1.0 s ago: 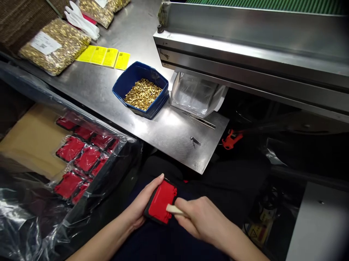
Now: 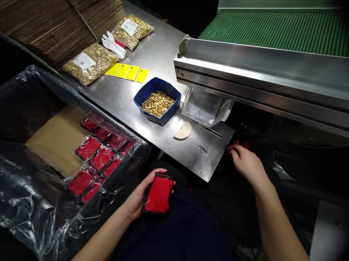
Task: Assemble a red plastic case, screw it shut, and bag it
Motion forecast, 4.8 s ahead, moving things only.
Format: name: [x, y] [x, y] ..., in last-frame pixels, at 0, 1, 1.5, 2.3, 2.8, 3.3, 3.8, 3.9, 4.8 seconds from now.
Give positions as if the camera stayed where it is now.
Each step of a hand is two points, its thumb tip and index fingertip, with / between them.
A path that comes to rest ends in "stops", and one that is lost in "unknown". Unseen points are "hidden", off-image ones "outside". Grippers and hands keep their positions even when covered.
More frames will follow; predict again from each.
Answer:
red and black plastic case: [159, 194] [155, 180] [161, 180] [144, 188] [150, 174] [158, 181] [167, 182] [168, 184] [180, 147]
orange air blow gun: [238, 147] [181, 197] [195, 192] [203, 196] [186, 204] [178, 210] [234, 159] [233, 152] [236, 147]
left hand: [155, 172]/[164, 171] [163, 169]/[162, 167] [153, 190]/[170, 165] [144, 172]/[158, 170] [140, 167]/[147, 163] [152, 171]/[160, 170] [166, 173]/[169, 171] [168, 176]/[168, 167] [180, 138]/[180, 133]
right hand: [231, 150]/[227, 146] [189, 201]/[191, 197] [192, 199]/[203, 198] [200, 206]/[208, 203] [191, 207]/[196, 209] [192, 216]/[187, 209] [241, 159]/[233, 151] [242, 151]/[232, 146] [195, 118]/[190, 117]

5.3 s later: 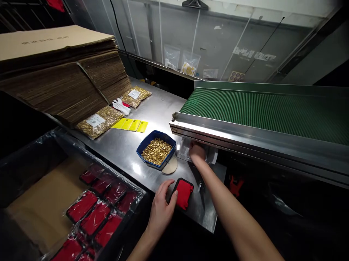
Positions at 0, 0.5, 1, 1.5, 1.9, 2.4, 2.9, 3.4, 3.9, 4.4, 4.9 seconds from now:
red and black plastic case: [183, 194] [183, 194] [183, 194] [183, 194] [183, 194] [183, 194] [183, 194] [183, 194] [183, 194] [188, 198] [175, 241]
small clear plastic bag: hidden [186, 152] [183, 157] [201, 184] [210, 193] [212, 195] [207, 203] [207, 218] [168, 236] [160, 227] [167, 224]
left hand: [176, 190]/[176, 181] [175, 196]/[175, 188] [186, 167]/[184, 159] [200, 180]/[194, 181] [215, 201]/[209, 182] [206, 194]/[204, 193] [194, 200]/[188, 209] [193, 213]/[195, 210] [160, 231]/[151, 247] [161, 228]/[154, 247] [165, 220]/[160, 221]

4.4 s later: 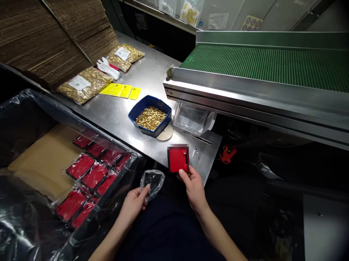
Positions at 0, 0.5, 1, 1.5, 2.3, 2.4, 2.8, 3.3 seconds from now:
red and black plastic case: [178, 159] [165, 192] [174, 183] [186, 175] [181, 205] [179, 205] [180, 209] [145, 225]
small clear plastic bag: [152, 183] [158, 181] [168, 173] [184, 171] [180, 202] [177, 202] [183, 207] [155, 220]
left hand: [152, 184]/[147, 198] [156, 177]/[152, 179] [168, 186]/[170, 183] [179, 188]/[181, 189] [180, 216]/[185, 178] [173, 207]/[183, 179] [171, 207]/[189, 186] [129, 254]/[162, 214]
right hand: [180, 169]/[178, 165] [175, 201]/[176, 202] [177, 201]/[175, 197] [190, 185]/[187, 182] [188, 225]/[180, 211] [188, 230]/[181, 217] [197, 210]/[196, 182] [198, 185]/[196, 189]

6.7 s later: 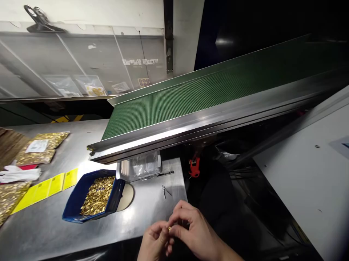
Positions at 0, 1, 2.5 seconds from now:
small brass insert: [170, 228] hidden [184, 232]
left hand: [167, 226]/[172, 233] [180, 227]/[183, 230] [185, 232]/[189, 244]
right hand: [168, 229]/[167, 230] [181, 227]/[179, 229] [186, 231]/[187, 236]

